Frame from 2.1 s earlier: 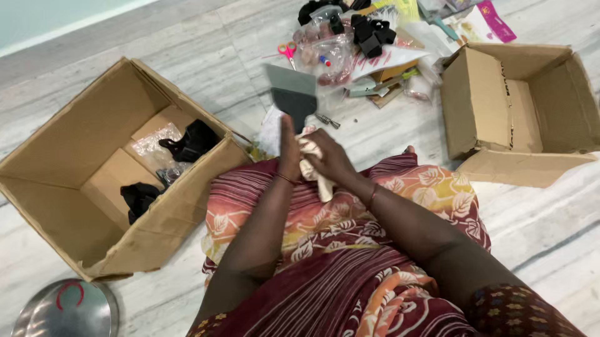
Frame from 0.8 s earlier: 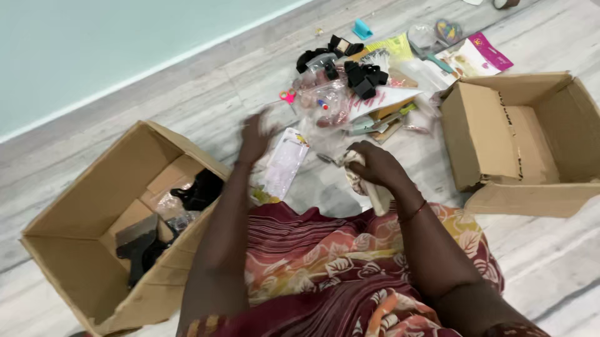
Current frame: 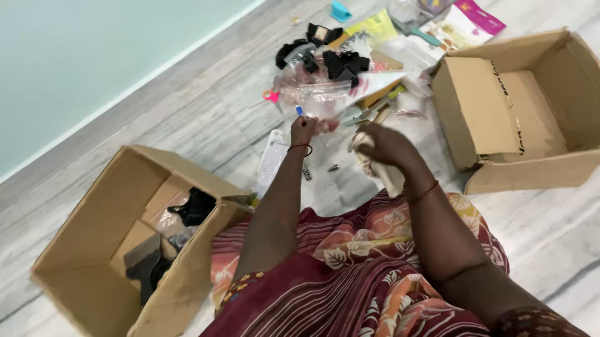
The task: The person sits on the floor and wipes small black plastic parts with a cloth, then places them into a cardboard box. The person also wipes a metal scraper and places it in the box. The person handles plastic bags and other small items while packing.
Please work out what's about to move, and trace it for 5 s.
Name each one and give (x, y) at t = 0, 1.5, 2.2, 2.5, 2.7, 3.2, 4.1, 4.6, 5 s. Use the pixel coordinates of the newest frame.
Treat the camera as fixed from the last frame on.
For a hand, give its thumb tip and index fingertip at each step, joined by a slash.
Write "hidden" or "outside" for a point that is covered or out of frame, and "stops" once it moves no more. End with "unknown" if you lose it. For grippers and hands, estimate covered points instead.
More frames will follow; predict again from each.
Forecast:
cream floral cloth: (375, 164) (334, 165) (338, 151) (303, 181) (329, 164) (316, 186) (342, 193) (345, 176) (349, 185)
small clear bag of reddish items: (323, 114) (307, 192) (306, 197) (301, 203) (302, 193) (303, 204) (282, 201) (282, 193) (288, 191)
left hand: (317, 116)/(313, 121) (314, 169)/(316, 156) (316, 178)/(312, 151) (317, 182)/(318, 171) (314, 172)/(321, 158) (309, 174)/(319, 165) (289, 175)/(296, 155) (279, 163)/(290, 154) (289, 164)/(295, 153)
right hand: (358, 149)/(358, 127) (327, 151)/(330, 133) (331, 143)/(336, 125) (298, 182)/(294, 163) (324, 147)/(328, 131) (306, 173)/(302, 151) (317, 172)/(313, 162) (325, 161)/(325, 141) (328, 159)/(328, 155)

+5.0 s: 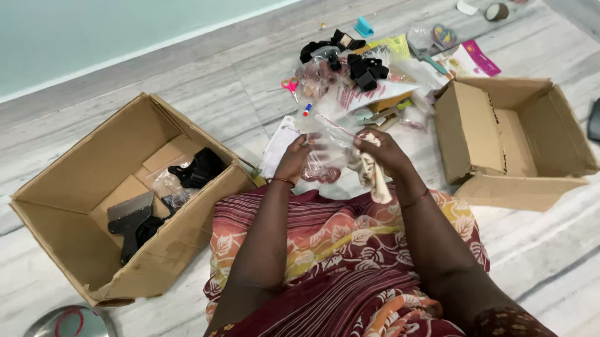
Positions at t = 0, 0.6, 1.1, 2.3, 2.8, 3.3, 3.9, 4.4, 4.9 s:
cream floral cloth: (371, 170) (333, 168) (314, 169) (360, 151) (342, 158) (368, 143) (358, 140) (375, 141) (369, 165)
small clear bag of reddish items: (324, 159) (354, 137) (340, 138) (342, 152) (333, 149) (325, 146) (335, 159) (326, 154) (319, 147)
left hand: (314, 143)/(319, 136) (312, 139)/(336, 130) (301, 131)/(327, 121) (305, 134)/(323, 123) (335, 156)/(345, 150) (306, 138)/(332, 129) (314, 145)/(335, 163) (288, 129)/(333, 135) (300, 126)/(319, 122)
right hand: (356, 142)/(355, 140) (332, 149)/(326, 135) (316, 172)/(313, 142) (364, 131)/(362, 121) (348, 141)/(348, 126) (366, 134)/(373, 113) (368, 128)/(368, 116) (386, 119)/(374, 115) (358, 144)/(352, 143)

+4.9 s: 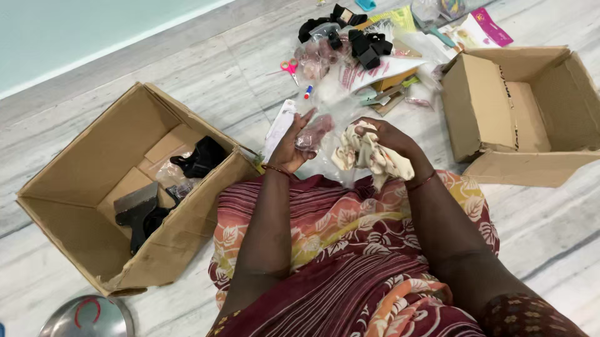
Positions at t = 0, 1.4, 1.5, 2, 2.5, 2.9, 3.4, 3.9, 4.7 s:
cream floral cloth: (369, 153) (368, 146) (367, 146) (373, 146) (391, 122) (352, 144) (311, 148) (370, 125) (327, 141)
small clear bag of reddish items: (317, 136) (325, 124) (325, 123) (325, 136) (331, 137) (333, 138) (307, 119) (314, 122) hidden
left hand: (295, 115)/(316, 110) (324, 126)/(325, 114) (323, 126)/(324, 114) (318, 131)/(327, 106) (305, 120)/(320, 106) (325, 135)/(335, 125) (275, 123)/(297, 107) (285, 125)/(305, 110) (304, 131)/(326, 122)
right hand: (358, 131)/(351, 130) (361, 129)/(355, 121) (359, 129)/(354, 121) (360, 131)/(354, 120) (392, 108)/(394, 93) (352, 126)/(353, 110) (312, 164)/(311, 137) (381, 121)/(387, 100) (328, 155)/(326, 135)

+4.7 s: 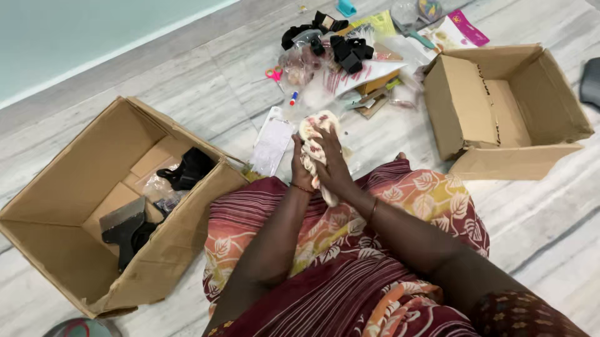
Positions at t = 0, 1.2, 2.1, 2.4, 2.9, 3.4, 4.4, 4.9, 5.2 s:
cream floral cloth: (316, 145) (330, 150) (343, 150) (322, 152) (335, 130) (359, 124) (442, 194) (421, 200) (368, 145)
small clear bag of reddish items: hidden (303, 134) (322, 145) (322, 139) (321, 125) (326, 132) (401, 225) (400, 234) (379, 175)
left hand: (293, 136)/(315, 125) (285, 130)/(303, 121) (308, 138)/(326, 137) (299, 132)/(318, 129) (294, 128)/(312, 118) (291, 126)/(314, 114) (335, 140)/(347, 130) (322, 142)/(326, 145) (304, 140)/(304, 124)
right hand: (318, 159)/(314, 139) (340, 144)/(334, 126) (350, 142)/(344, 122) (330, 153)/(324, 130) (340, 130)/(342, 108) (360, 115)/(358, 100) (420, 191)/(422, 163) (401, 207)/(403, 176) (365, 149)/(364, 119)

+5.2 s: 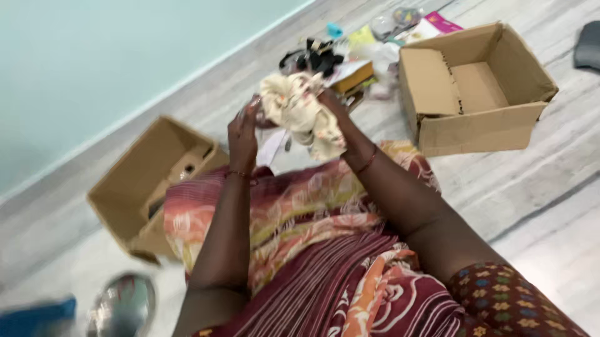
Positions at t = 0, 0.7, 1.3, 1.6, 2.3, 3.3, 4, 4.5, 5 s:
cream floral cloth: (301, 110) (321, 93) (289, 103) (282, 105) (348, 111) (289, 63) (366, 70) (296, 134) (301, 127)
small clear bag of reddish items: (263, 112) (295, 101) (289, 95) hidden hidden (178, 161) stops
large empty clear plastic bag: (290, 82) (290, 82) (290, 82) (290, 82) (290, 82) (275, 95) (283, 93) (281, 116) (297, 150)
left hand: (251, 110)/(258, 101) (281, 78)/(288, 91) (283, 99)/(295, 95) (280, 104)/(289, 98) (166, 115)/(153, 107) (274, 137)/(250, 98) (260, 99)/(265, 96) (249, 121)/(277, 111) (277, 130)/(305, 125)
right hand: (300, 114)/(293, 88) (309, 108)/(305, 84) (297, 116)/(287, 93) (293, 115)/(279, 97) (347, 96)/(342, 84) (285, 48)/(278, 51) (352, 46)/(354, 41) (294, 122)/(292, 108) (299, 113)/(295, 97)

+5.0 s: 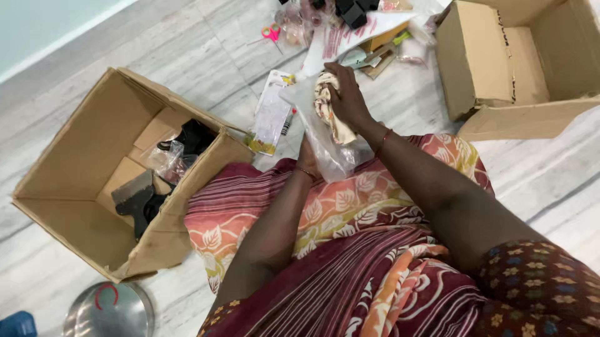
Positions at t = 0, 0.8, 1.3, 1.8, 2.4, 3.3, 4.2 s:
cream floral cloth: (330, 106) (303, 125) (315, 142) (338, 101) (328, 105) (319, 126) (345, 121)
large empty clear plastic bag: (325, 136) (284, 104) (297, 111) (344, 145) (337, 151) (303, 161) (306, 159)
left hand: (305, 114)/(338, 106) (276, 99)/(309, 87) (284, 101)/(317, 92) (314, 106)/(347, 105) (306, 102)/(339, 100) (289, 98)/(325, 90) (314, 89)/(338, 104)
right hand: (327, 88)/(324, 67) (300, 141)/(288, 117) (306, 142)/(296, 123) (333, 84)/(328, 59) (324, 83)/(316, 64) (318, 112)/(302, 92) (329, 134)/(327, 110)

